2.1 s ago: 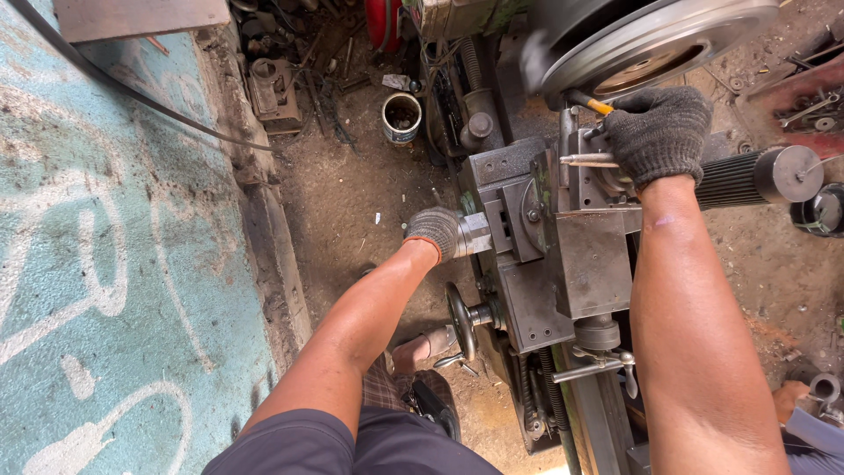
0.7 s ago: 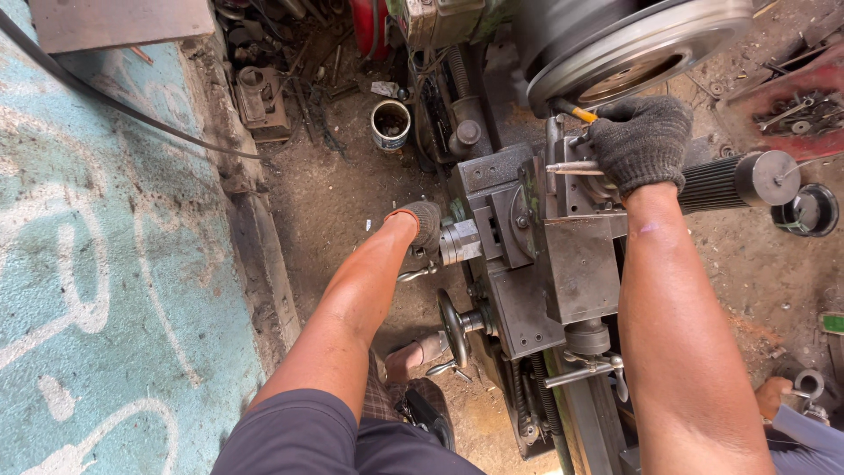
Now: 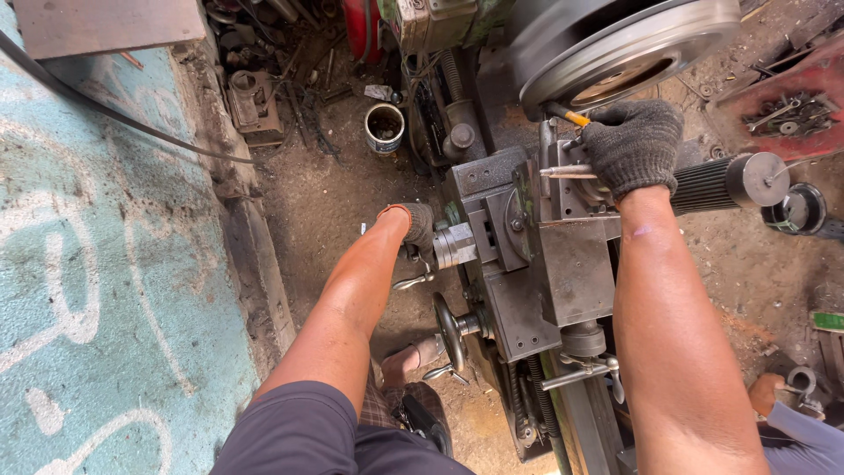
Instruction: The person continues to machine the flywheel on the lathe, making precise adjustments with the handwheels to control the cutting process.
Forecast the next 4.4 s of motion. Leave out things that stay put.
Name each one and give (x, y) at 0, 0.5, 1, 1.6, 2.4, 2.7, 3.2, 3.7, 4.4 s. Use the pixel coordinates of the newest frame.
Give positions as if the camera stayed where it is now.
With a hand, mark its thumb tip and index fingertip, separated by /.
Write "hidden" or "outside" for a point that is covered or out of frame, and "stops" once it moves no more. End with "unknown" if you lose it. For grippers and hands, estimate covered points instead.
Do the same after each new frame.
cross-slide crank handwheel with silver dial: (438, 248) (454, 246) (450, 246) (449, 246) (457, 249) (460, 250) (459, 251) stops
left hand: (418, 252)/(423, 239) (438, 286)/(451, 226) (431, 265)/(449, 231) (428, 284)/(446, 229) (441, 294)/(451, 232) (446, 294)/(453, 229) (448, 299)/(454, 230) (446, 294)/(452, 229) (445, 289)/(453, 229)

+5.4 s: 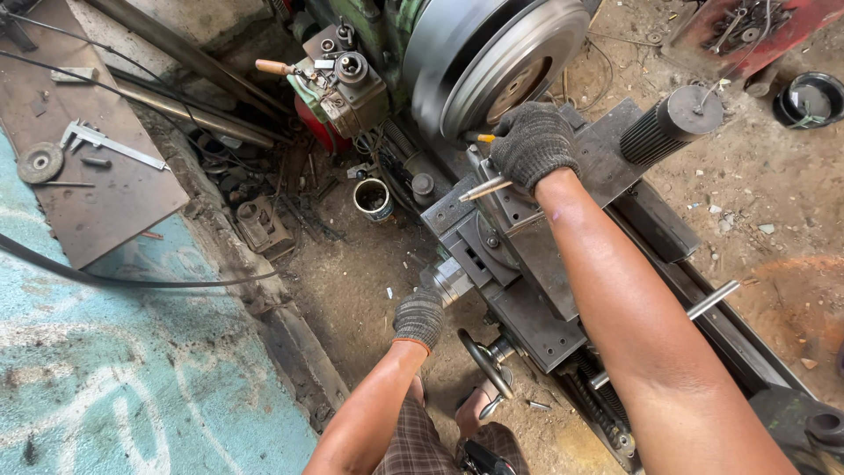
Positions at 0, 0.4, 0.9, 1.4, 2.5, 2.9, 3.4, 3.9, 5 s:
left hand: (435, 281)/(424, 296) (430, 306)/(425, 304) (430, 297)/(421, 290) (428, 287)/(423, 283) (436, 303)/(424, 284) (434, 306)/(429, 291) (431, 305)/(433, 287) (428, 301)/(429, 283) (437, 324)/(411, 267)

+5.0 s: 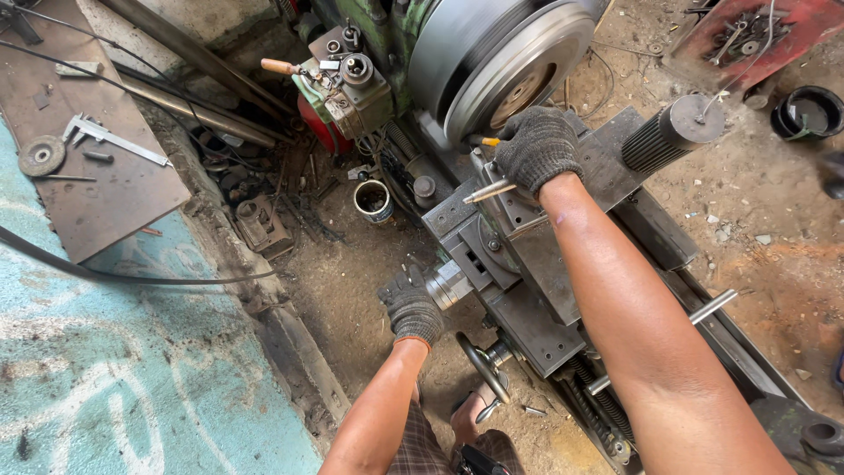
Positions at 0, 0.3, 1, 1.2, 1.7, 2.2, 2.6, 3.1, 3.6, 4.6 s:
left hand: (436, 326)/(412, 269) (437, 321)/(415, 269) (448, 323)/(423, 286) (447, 324)/(423, 297) (438, 315)/(410, 279) (426, 316)/(417, 278) (427, 298)/(415, 285) (432, 296)/(422, 290) (433, 299)/(422, 296) (429, 304)/(428, 291)

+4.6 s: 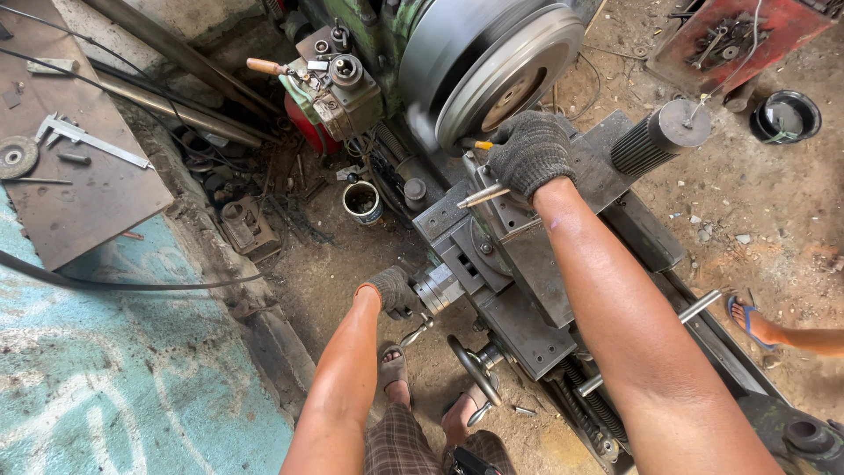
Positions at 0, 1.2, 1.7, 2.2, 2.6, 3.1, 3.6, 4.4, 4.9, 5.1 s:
left hand: (420, 309)/(418, 296) (428, 344)/(414, 282) (432, 345)/(414, 280) (429, 338)/(414, 285) (428, 338)/(417, 288) (424, 319)/(413, 283) (423, 285)/(418, 300) (418, 292)/(413, 293) (419, 297)/(412, 291) (419, 299)/(413, 287)

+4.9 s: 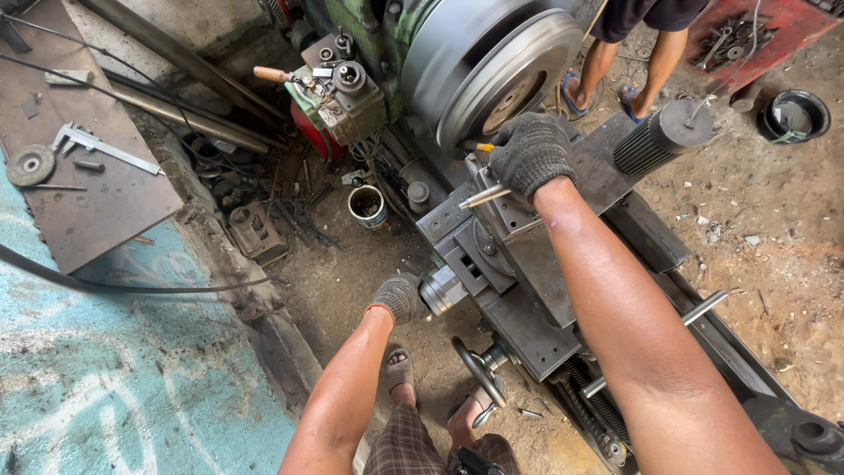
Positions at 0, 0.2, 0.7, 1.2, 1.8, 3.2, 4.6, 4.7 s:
left hand: (423, 299)/(416, 293) (423, 301)/(416, 288) (427, 312)/(425, 296) (432, 312)/(413, 283) (457, 348)/(442, 285) (440, 327)/(416, 276) (445, 326)/(416, 282) (436, 319)/(423, 294)
right hand: (491, 149)/(492, 141) (492, 150)/(493, 142) (493, 150)/(494, 142) (497, 152)/(515, 137) (488, 143)/(484, 148) (489, 152)/(490, 147) stops

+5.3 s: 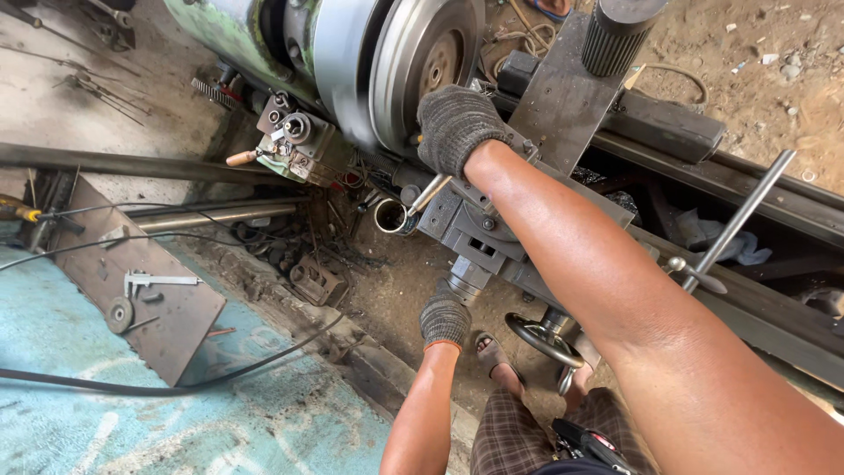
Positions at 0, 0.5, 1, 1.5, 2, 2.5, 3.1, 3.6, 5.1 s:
left hand: (459, 301)/(446, 294) (465, 293)/(453, 288) (454, 297)/(448, 287) (455, 307)/(449, 292) (460, 309)/(440, 279) (454, 300)/(442, 273) (474, 331)/(435, 276) (469, 333)/(432, 276) (452, 313)/(439, 280)
right hand: (426, 141)/(435, 136) (417, 146)/(440, 142) (418, 145)/(429, 142) (426, 137)/(427, 131) (432, 133)/(432, 124) (438, 131)/(435, 121) (438, 128)/(434, 120) (432, 134)/(426, 125) (443, 126)/(446, 119)

